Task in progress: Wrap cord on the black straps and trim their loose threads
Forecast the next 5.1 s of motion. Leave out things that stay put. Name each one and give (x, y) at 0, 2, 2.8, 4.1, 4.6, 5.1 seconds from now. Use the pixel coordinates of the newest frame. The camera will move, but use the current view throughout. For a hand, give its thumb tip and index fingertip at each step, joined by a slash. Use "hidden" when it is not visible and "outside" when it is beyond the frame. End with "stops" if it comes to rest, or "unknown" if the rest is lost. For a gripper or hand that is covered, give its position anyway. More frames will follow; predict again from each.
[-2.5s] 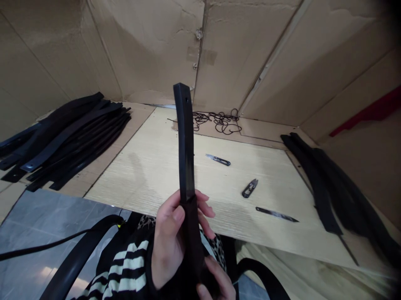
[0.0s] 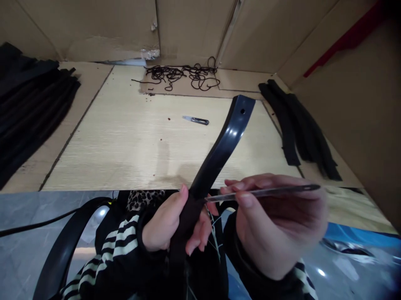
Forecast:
curved black strap with fabric sleeve: (200, 188) (202, 188) (201, 187) (202, 184) (197, 179) (201, 182)
flat pointed metal tool: hidden (231, 242) (239, 203) (216, 180) hidden (218, 201)
left hand: (182, 179)/(213, 214) (186, 180)/(215, 216) (183, 180)/(212, 215) (185, 179)/(211, 213) (194, 182)/(203, 194) (188, 186)/(202, 197)
right hand: (239, 186)/(273, 190) (227, 236)/(226, 241) (228, 206)/(246, 202) (214, 184)/(224, 186) (268, 179)/(252, 181) (198, 203)/(196, 188)

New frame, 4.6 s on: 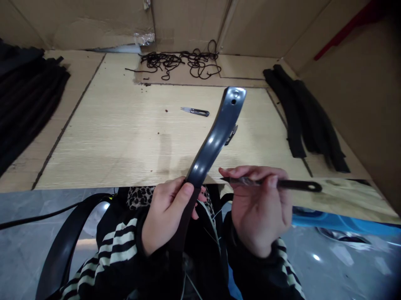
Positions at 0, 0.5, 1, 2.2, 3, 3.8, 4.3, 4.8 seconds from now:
curved black strap with fabric sleeve: (197, 175) (200, 178) (201, 177) (214, 181) (206, 176) (214, 177) (208, 178) (195, 181)
flat pointed metal tool: (271, 182) (218, 202) (219, 206) (255, 182) (223, 177) (229, 180) (218, 182) (290, 159)
left hand: (192, 178)/(203, 190) (186, 183)/(202, 194) (190, 188)/(205, 195) (198, 192)/(215, 206) (194, 192)/(208, 203) (194, 199)/(210, 208) (195, 197)/(208, 211) (188, 186)/(200, 198)
right hand: (275, 173)/(257, 177) (197, 201)/(195, 184) (196, 200)/(199, 193) (265, 167)/(264, 168) (220, 164)/(224, 183) (241, 163)/(248, 180) (217, 168)/(225, 179) (318, 139)/(309, 157)

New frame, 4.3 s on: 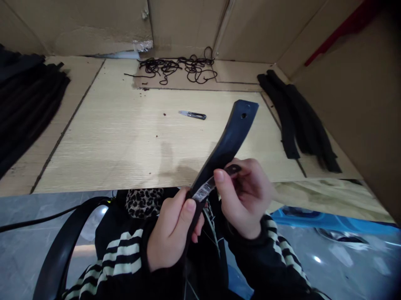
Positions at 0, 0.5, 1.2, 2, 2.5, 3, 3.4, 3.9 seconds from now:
curved black strap with fabric sleeve: (204, 180) (192, 183) (193, 184) (194, 183) (201, 184) (200, 183) (197, 183) (194, 199)
flat pointed metal tool: (213, 183) (278, 160) (243, 225) (240, 228) (226, 187) (249, 192) (269, 196) (273, 166)
left hand: (192, 198)/(204, 212) (185, 188)/(197, 199) (176, 181)/(202, 196) (179, 181)/(202, 194) (187, 187)/(205, 200) (200, 193)/(207, 197) (197, 191)/(205, 200) (174, 203)/(211, 224)
right hand: (212, 170)/(220, 180) (301, 142)/(294, 159) (255, 231)/(241, 219) (239, 238)/(236, 229) (229, 178)/(238, 182) unknown

